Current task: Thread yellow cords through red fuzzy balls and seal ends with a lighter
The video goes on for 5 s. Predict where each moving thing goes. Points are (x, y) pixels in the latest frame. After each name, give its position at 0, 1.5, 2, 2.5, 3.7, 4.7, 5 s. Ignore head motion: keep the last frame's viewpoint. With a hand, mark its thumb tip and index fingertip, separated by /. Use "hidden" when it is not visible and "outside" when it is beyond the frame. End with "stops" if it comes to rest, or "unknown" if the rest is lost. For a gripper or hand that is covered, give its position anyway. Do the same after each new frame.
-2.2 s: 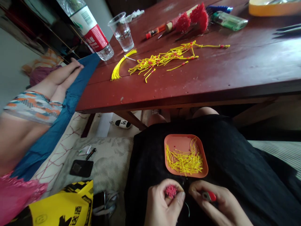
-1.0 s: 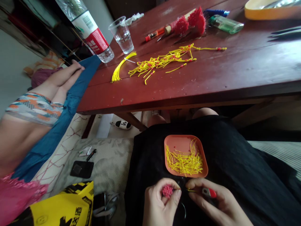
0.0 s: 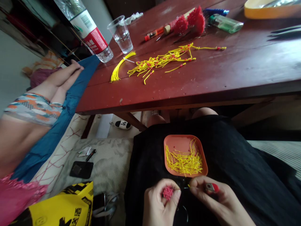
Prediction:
red fuzzy ball bundle: (167, 193) (157, 178) (127, 161) (138, 163) (151, 159) (161, 166) (160, 166)
red lighter: (211, 188) hidden outside (236, 44) (198, 160) (190, 163) (195, 166)
left hand: (179, 188)/(180, 194) (170, 175)/(167, 188) (135, 161)/(139, 167) (150, 167)/(151, 166) (162, 161)/(164, 168) (169, 167)/(170, 170) (172, 167)/(171, 172)

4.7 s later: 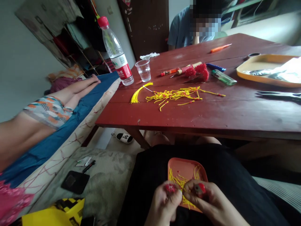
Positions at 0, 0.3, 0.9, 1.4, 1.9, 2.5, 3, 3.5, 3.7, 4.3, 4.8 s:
red fuzzy ball bundle: (170, 188) (169, 187) (169, 187) (172, 188) (168, 188) (170, 188) (166, 183) (168, 185) (169, 187) (162, 182) (155, 177)
red lighter: (200, 189) (204, 193) (205, 204) (201, 217) (198, 218) (193, 222) (203, 194) (200, 195) (199, 204) (206, 192) (210, 182)
short yellow cord: (182, 191) (184, 191) (187, 193) (188, 198) (186, 201) (189, 201) (182, 191) (184, 190) (185, 190) (185, 186) (194, 182)
left hand: (179, 189)/(179, 194) (181, 190)/(179, 197) (181, 189)/(179, 197) (184, 190)/(182, 194) (178, 189)/(177, 192) (176, 190)/(175, 188) (175, 184)/(175, 190) (177, 185)/(177, 191) (178, 188)/(178, 195) (171, 185)/(175, 197) (161, 178)/(164, 184)
right hand: (182, 197)/(189, 204) (185, 198)/(184, 202) (186, 200)/(187, 208) (191, 201)/(186, 206) (192, 199)/(182, 198) (192, 200)/(187, 209) (182, 193)/(179, 194) (182, 192)/(178, 194) (186, 198)/(180, 200) (183, 197)/(193, 206) (193, 184)/(202, 198)

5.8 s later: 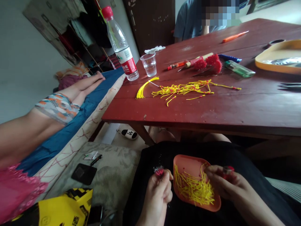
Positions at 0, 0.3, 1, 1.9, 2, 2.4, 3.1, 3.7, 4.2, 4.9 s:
red fuzzy ball bundle: (159, 172) (152, 166) (251, 33) (174, 177) (174, 181) (176, 182) (175, 191) (175, 195) (176, 198) (175, 199)
red lighter: (228, 171) (198, 171) hidden (209, 164) (214, 165) (211, 168) (207, 197) (203, 193) (206, 195) (205, 198)
short yellow cord: (204, 168) hidden hidden hidden hidden (205, 169) (193, 199) (188, 198) (189, 202) (189, 203)
left hand: (168, 171)/(172, 179) (166, 158)/(168, 168) (258, 46)/(260, 45) (180, 181)/(183, 178) (180, 184)/(183, 185) (182, 184)/(182, 188) (183, 191)/(183, 198) (185, 196)/(180, 205) (185, 200)/(182, 208) (188, 201)/(183, 208)
right hand: (206, 170)/(206, 175) (201, 171)/(194, 172) unknown

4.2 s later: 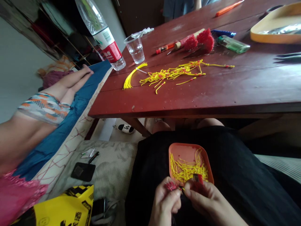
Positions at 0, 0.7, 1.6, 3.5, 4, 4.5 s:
red fuzzy ball bundle: (171, 186) (170, 188) (172, 185) outside (180, 216) (181, 200)
red lighter: (198, 180) (198, 184) (199, 187) hidden hidden (214, 202)
short yellow cord: (182, 189) (182, 190) (182, 190) hidden hidden (198, 208)
left hand: (179, 188)/(176, 196) (182, 189)/(178, 195) (181, 186)/(177, 193) outside (192, 221)/(194, 224) (200, 208)/(197, 215)
right hand: (184, 187)/(187, 197) (184, 190)/(187, 199) (184, 195)/(191, 203) unknown

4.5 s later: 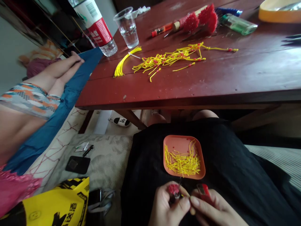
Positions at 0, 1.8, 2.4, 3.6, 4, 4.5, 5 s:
red fuzzy ball bundle: (173, 190) (173, 187) (172, 186) (163, 181) (165, 181) stops
red lighter: (204, 191) (205, 196) (206, 191) (192, 176) (191, 175) (192, 176) (193, 177)
short yellow cord: (189, 197) (187, 199) (186, 199) (176, 186) (176, 184) (177, 186) (178, 188)
left hand: (190, 198)/(187, 204) (182, 188)/(179, 197) (180, 191)/(180, 200) (171, 181)/(172, 190) (172, 181)/(173, 190) (172, 182)/(174, 191) (175, 185)/(176, 194)
right hand: (190, 195)/(193, 214) (188, 202)/(201, 215) (190, 200)/(197, 209) (178, 180)/(180, 191) (177, 180)/(181, 191) (178, 180)/(184, 195) (179, 182)/(182, 194)

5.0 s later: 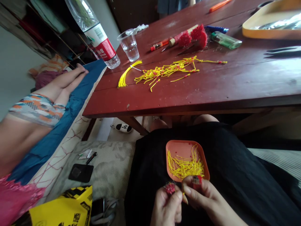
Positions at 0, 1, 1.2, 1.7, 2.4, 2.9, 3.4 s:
red lighter: (197, 181) (200, 185) (203, 190) (200, 182) (191, 189) (188, 188) (188, 188)
short yellow cord: (183, 193) (181, 188) (181, 191) (183, 189) (182, 187) stops
left hand: (179, 189)/(182, 200) (176, 187)/(180, 196) (176, 187)/(178, 191) (180, 186)/(180, 198) (176, 185)/(178, 196) stops
right hand: (183, 187)/(187, 199) (184, 190)/(181, 194) (184, 190)/(182, 195) (185, 186)/(187, 195) (189, 179)/(189, 194) (189, 179)/(187, 192) (190, 180)/(185, 191)

